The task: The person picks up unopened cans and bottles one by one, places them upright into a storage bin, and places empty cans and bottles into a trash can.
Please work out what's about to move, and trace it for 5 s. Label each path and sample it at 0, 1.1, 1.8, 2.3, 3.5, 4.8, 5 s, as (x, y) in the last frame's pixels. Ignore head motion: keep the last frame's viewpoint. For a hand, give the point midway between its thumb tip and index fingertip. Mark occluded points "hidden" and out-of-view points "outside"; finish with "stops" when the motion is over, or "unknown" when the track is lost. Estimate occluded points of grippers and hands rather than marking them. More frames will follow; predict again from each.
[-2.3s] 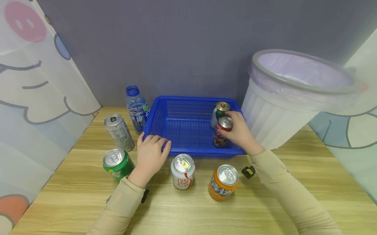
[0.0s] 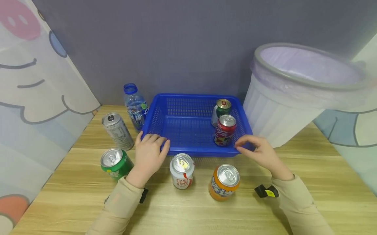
right hand: (239, 149) (242, 153) (239, 169) (232, 178) (224, 187) (221, 188) (221, 188)

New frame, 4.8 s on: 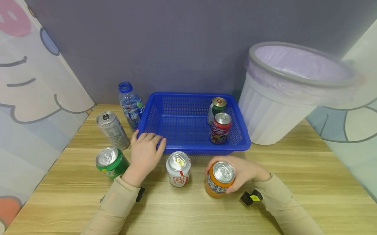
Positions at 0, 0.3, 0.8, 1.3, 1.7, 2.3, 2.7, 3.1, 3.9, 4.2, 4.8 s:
orange Fanta can: (220, 180) (220, 180) (220, 180) (219, 181) (219, 181) (223, 177) (224, 176) (227, 173) (230, 165) (231, 162) (230, 142)
right hand: (218, 185) (217, 185) (217, 185) (216, 186) (216, 188) (220, 183) (221, 182) (225, 178) unknown

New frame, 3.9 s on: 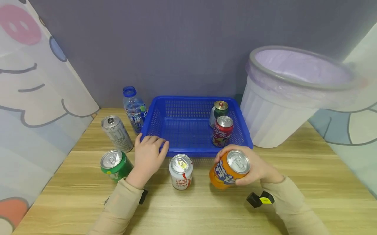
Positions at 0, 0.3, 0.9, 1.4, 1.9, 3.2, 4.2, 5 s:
orange Fanta can: (231, 167) (232, 164) (231, 144) (222, 130) (215, 120) (204, 113) (203, 115) (199, 114)

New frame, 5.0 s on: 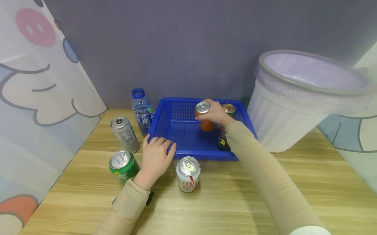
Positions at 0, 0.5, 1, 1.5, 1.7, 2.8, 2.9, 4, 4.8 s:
right hand: (198, 112) (198, 118) (198, 118) (200, 115) (202, 112) (201, 109) (201, 109) (203, 105) (206, 116)

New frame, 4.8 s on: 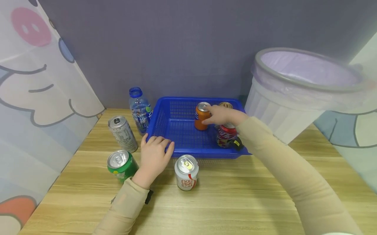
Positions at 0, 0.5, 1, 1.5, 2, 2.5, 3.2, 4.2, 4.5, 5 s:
right hand: (203, 115) (203, 136) (205, 146) (209, 147) (214, 150) (216, 152) (210, 163) (198, 171) (195, 171) (188, 170)

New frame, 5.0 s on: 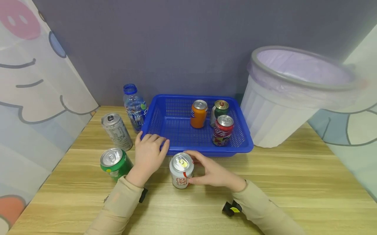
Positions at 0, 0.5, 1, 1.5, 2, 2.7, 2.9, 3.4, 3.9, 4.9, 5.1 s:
silver Diet Coke can: (181, 171) (181, 171) (182, 171) (182, 171) (181, 171) (182, 171) (183, 172) (187, 174) (191, 171) (195, 166) (195, 165)
right hand: (184, 169) (176, 169) (174, 172) (173, 171) (173, 171) (174, 171) (174, 172) (178, 175) (182, 171) (186, 165) (187, 164)

